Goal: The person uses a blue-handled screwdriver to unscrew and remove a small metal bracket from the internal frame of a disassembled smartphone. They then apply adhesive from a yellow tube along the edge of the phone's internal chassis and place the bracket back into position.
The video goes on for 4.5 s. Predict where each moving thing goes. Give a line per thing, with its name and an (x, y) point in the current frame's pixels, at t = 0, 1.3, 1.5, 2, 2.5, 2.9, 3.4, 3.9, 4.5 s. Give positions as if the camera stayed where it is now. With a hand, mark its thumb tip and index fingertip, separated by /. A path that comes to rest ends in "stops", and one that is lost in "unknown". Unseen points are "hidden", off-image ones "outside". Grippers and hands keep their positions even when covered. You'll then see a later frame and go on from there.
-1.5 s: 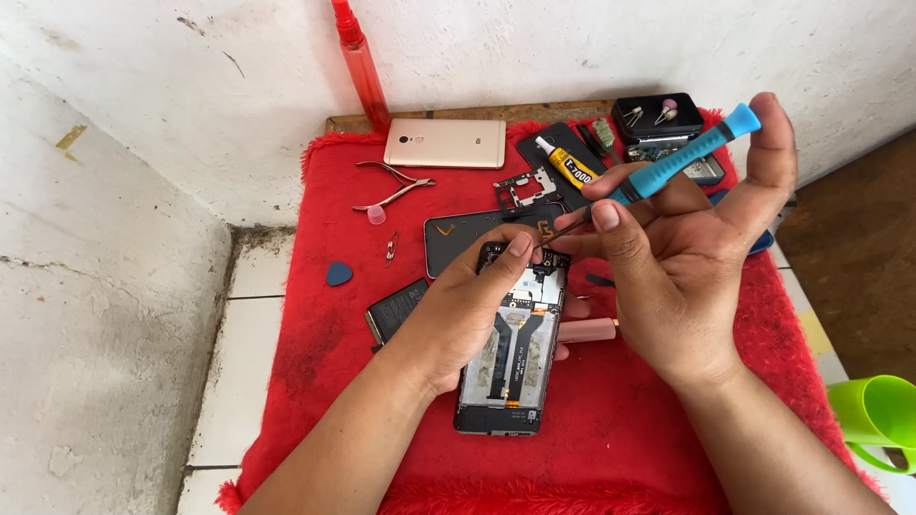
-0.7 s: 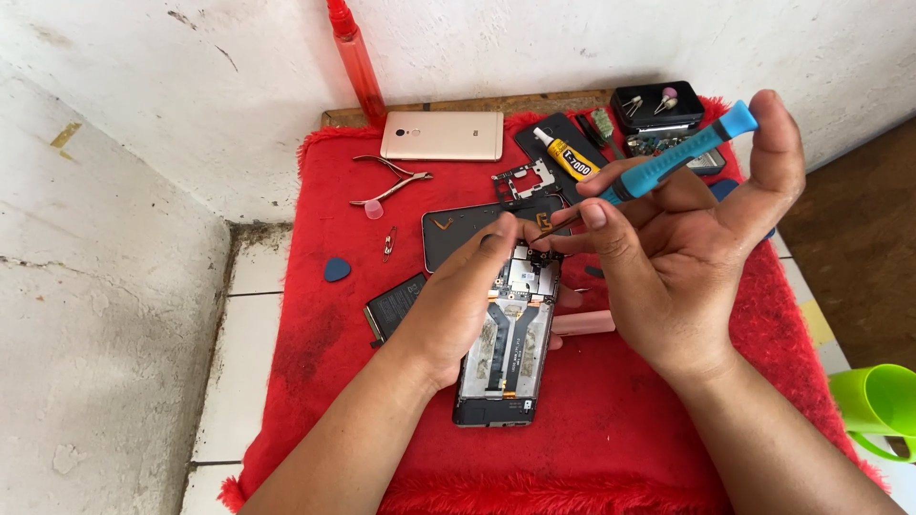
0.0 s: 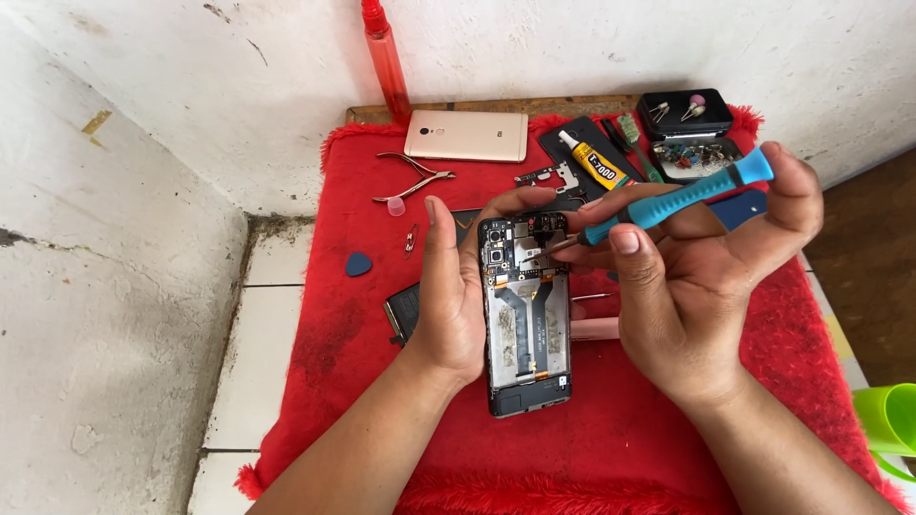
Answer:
blue-handled screwdriver: (673, 202) (745, 232) (745, 235) (739, 242) (708, 259) (661, 260) (659, 261) (647, 266) (593, 245)
opened smartphone chassis: (527, 315) (511, 291) (514, 290) (524, 282) (520, 284) (518, 287) (534, 295) (533, 296) (478, 261)
left hand: (430, 200)/(551, 198) (446, 230)/(493, 207) (451, 225)/(499, 203) (468, 213)/(535, 177) (458, 216)/(531, 181) (457, 218)/(523, 192) (477, 220)/(536, 199) (483, 221)/(536, 198) (439, 193)/(495, 150)
right hand: (624, 226)/(737, 168) (694, 222)/(862, 240) (696, 229)/(867, 249) (687, 239)/(781, 240) (661, 256)/(841, 284) (625, 259)/(770, 255) (620, 261)/(767, 257) (611, 268)/(744, 265) (624, 263)/(636, 240)

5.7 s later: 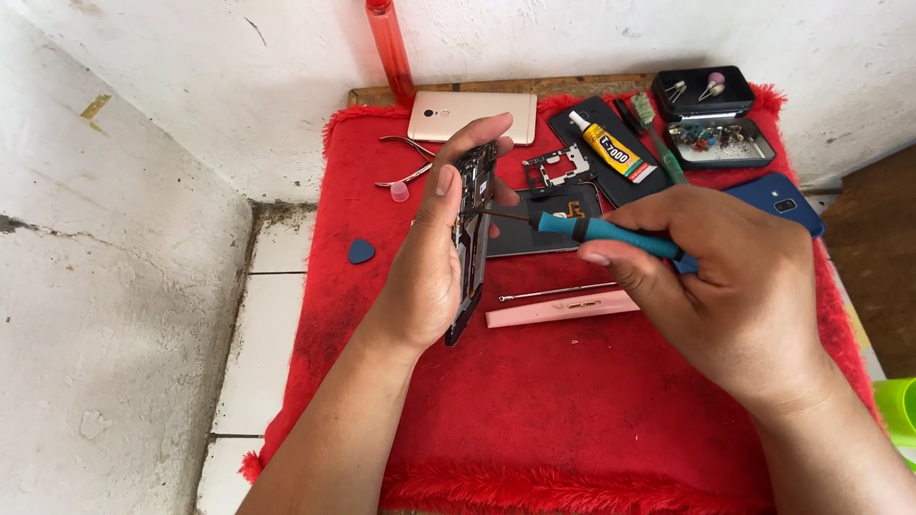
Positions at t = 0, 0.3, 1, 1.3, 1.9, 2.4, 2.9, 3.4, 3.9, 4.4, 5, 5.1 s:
blue-handled screwdriver: (601, 230) (583, 233) (606, 227) (589, 233) (626, 218) (696, 186) (703, 184) (689, 189) (692, 191) (687, 193) stops
opened smartphone chassis: (471, 243) (473, 242) (476, 242) (480, 244) (495, 253) (575, 310) (571, 305) stops
left hand: (446, 168)/(504, 125) (445, 169)/(504, 125) (453, 170)/(511, 130) (458, 172)/(515, 136) (452, 177)/(511, 141) (504, 214)/(570, 188) stops
right hand: (587, 253)/(618, 228) (600, 234)/(612, 257) (609, 249)/(635, 208) (616, 220)/(630, 269) (622, 232)/(687, 178) (695, 205)/(816, 122) (699, 200)/(827, 121) (684, 207)/(799, 136) (686, 207)/(802, 138) (688, 208)/(804, 142) (686, 207)/(798, 137) (690, 207)/(806, 139)

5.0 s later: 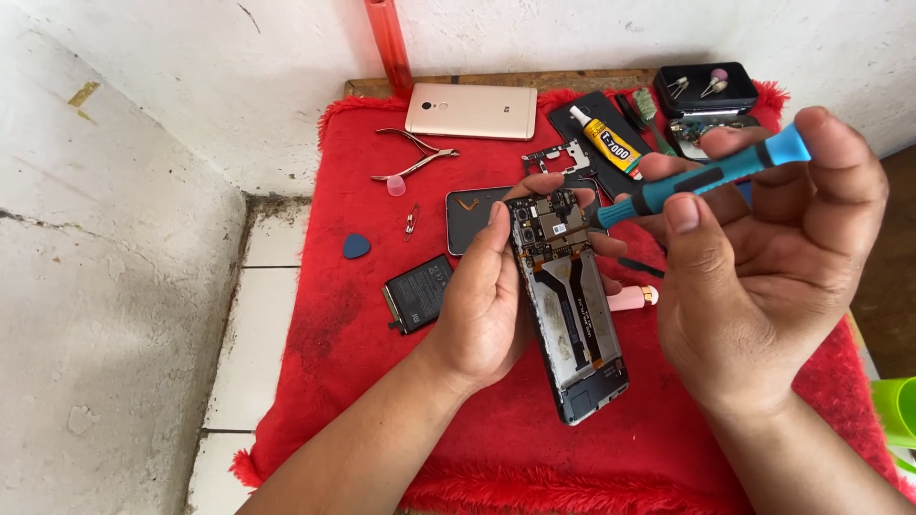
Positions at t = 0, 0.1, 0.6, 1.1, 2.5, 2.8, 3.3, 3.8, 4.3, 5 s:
blue-handled screwdriver: (684, 183) (688, 183) (686, 183) (687, 185) (735, 159) (737, 159) (739, 157) (734, 170) (686, 211) (676, 215)
opened smartphone chassis: (567, 303) (565, 303) (564, 304) (563, 303) (552, 326) (555, 322) (553, 317) (547, 313) (548, 306) (549, 305)
left hand: (500, 205)/(564, 183) (498, 202)/(563, 182) (497, 202)/(562, 182) (496, 201)/(561, 180) (563, 215)/(577, 231) (569, 216)/(577, 230) (574, 224)/(586, 224) (517, 189)/(593, 196) (522, 233)/(546, 168) (528, 238)/(547, 174)
right hand: (689, 204)/(808, 132) (693, 204)/(816, 133) (694, 203)/(812, 136) (691, 197)/(816, 132) (747, 161)/(886, 94) (745, 163)/(888, 92) (675, 184)/(893, 94) (634, 212)/(855, 136) (633, 228)/(826, 167) (619, 236)/(799, 180)

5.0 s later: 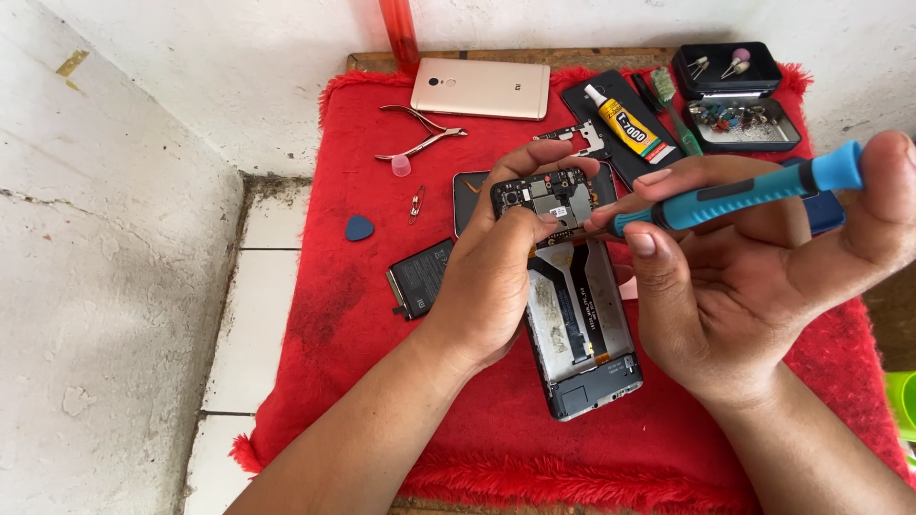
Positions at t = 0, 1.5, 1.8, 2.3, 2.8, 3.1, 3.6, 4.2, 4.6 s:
blue-handled screwdriver: (716, 199) (589, 225) (599, 224) (601, 229) (609, 233) (612, 232) (614, 236) (683, 208) hidden
opened smartphone chassis: (567, 293) (467, 243) (478, 249) (479, 247) (484, 250) (487, 251) (491, 252) (489, 261) (536, 270)
left hand: (547, 223)/(568, 154) (442, 130)/(507, 129) (464, 137)/(528, 139) (460, 140)/(526, 138) (466, 142)/(531, 141) (472, 144)/(536, 143) (470, 141)/(535, 136) (428, 136)/(530, 102) (479, 150)/(569, 118)
right hand: (647, 222)/(872, 160) (615, 218)/(631, 256) (649, 204)/(669, 267) (634, 210)/(650, 267) (636, 210)/(660, 263) (613, 248)/(624, 222) (623, 220)/(637, 257) (701, 214)/(709, 199) (635, 186)/(589, 216)

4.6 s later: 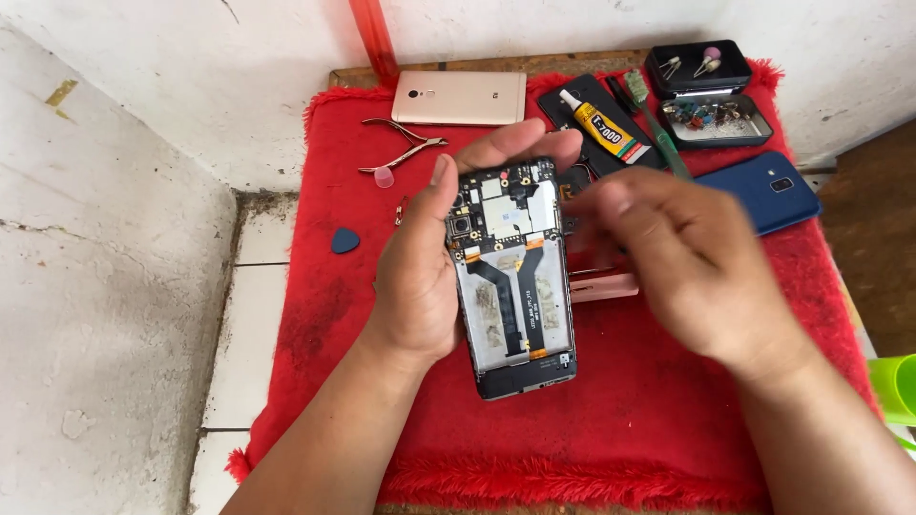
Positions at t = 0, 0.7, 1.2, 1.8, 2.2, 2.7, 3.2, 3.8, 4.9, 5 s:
opened smartphone chassis: (511, 278) (539, 226) (542, 235) (529, 228) (530, 229) (549, 227) (501, 200) (393, 212) (411, 223) (436, 237)
black and silver metal bracket: (550, 147) (550, 147) (550, 147) (550, 147) (550, 147) (550, 147) (550, 147) (550, 147) (581, 144) (584, 143)
left hand: (448, 164)/(537, 128) (517, 194)/(541, 174) (553, 210)/(556, 190) (541, 199)/(536, 174) (545, 196)/(538, 181) (537, 204)/(554, 185) (492, 174)/(480, 154) (319, 98)/(335, 108) (305, 160)/(365, 114) (344, 162)/(408, 124)
right hand: (608, 190)/(567, 220) (591, 219)/(582, 184) (584, 218)/(580, 183) (574, 214)/(555, 178) (579, 208)/(564, 183) (580, 207)/(575, 176) (737, 100)/(678, 76) (608, 164)/(576, 145) (632, 137)/(611, 126) (644, 130)/(628, 123)

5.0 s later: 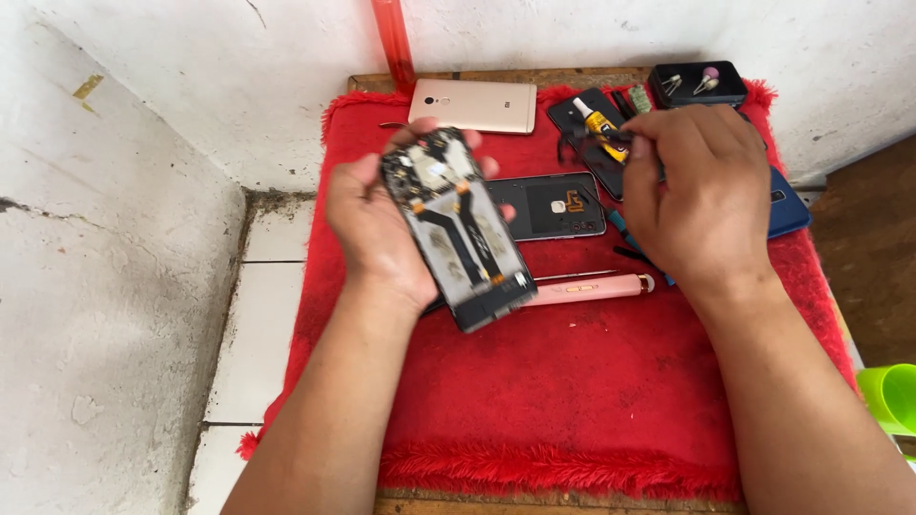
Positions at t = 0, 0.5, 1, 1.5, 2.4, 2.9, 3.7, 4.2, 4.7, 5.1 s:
opened smartphone chassis: (458, 229) (498, 236) (369, 189) (339, 186) (526, 259) (563, 258) (573, 254) (574, 254) (564, 240) (561, 239)
black and silver metal bracket: (593, 150) (628, 181) (536, 261) (571, 262) (571, 262) hidden hidden hidden hidden hidden
small orange flex cable: hidden hidden (464, 193) hidden hidden (581, 186) (558, 205) (580, 197) (558, 198) (547, 205)
left hand: (378, 157)/(437, 125) (440, 147)/(481, 106) (255, 127)/(308, 95) (203, 145)/(258, 108) (475, 183)/(558, 164) (517, 205)/(541, 161) (517, 197)/(558, 150) (529, 204)/(558, 151) (534, 208)/(531, 164) (532, 205)/(528, 170)
right hand: (649, 138)/(635, 131) (712, 172)/(682, 156) (560, 237)/(565, 231) (486, 179)/(476, 180) (636, 149)/(636, 137) (592, 193)/(593, 183) (571, 206)/(562, 205) (593, 199)/(583, 198) (577, 200)/(569, 200) (563, 211)/(557, 203)

